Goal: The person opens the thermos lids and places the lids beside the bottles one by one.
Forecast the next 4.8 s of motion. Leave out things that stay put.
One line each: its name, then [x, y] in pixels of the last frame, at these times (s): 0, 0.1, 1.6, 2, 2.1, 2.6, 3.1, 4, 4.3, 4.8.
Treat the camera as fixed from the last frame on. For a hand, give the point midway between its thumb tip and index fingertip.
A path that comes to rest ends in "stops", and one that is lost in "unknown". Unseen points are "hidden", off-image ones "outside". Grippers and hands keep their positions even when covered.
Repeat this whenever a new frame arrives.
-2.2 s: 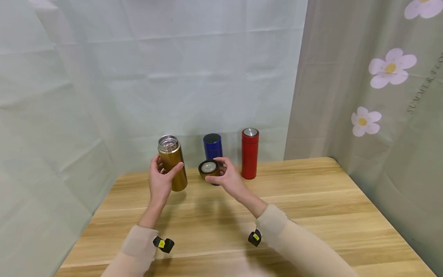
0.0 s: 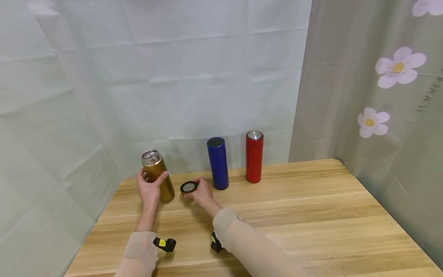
left hand: [148, 170] [148, 171] [139, 172] [147, 168] [153, 166] [178, 165] [202, 163] [230, 167] [233, 168] [234, 166]
right hand: [181, 190] [181, 191] [183, 190] [189, 186] [193, 185] [216, 181] [237, 177] [251, 178] [257, 174] [259, 167]

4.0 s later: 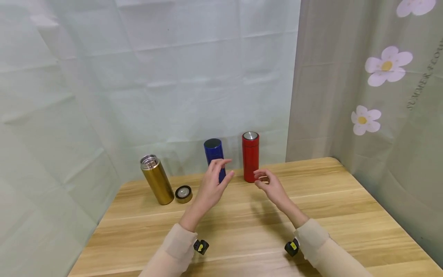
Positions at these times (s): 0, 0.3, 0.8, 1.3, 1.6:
left hand: [226, 167] [229, 167] [230, 166] [233, 168] [235, 168]
right hand: [248, 177] [253, 173] [255, 166] [254, 159] [252, 156]

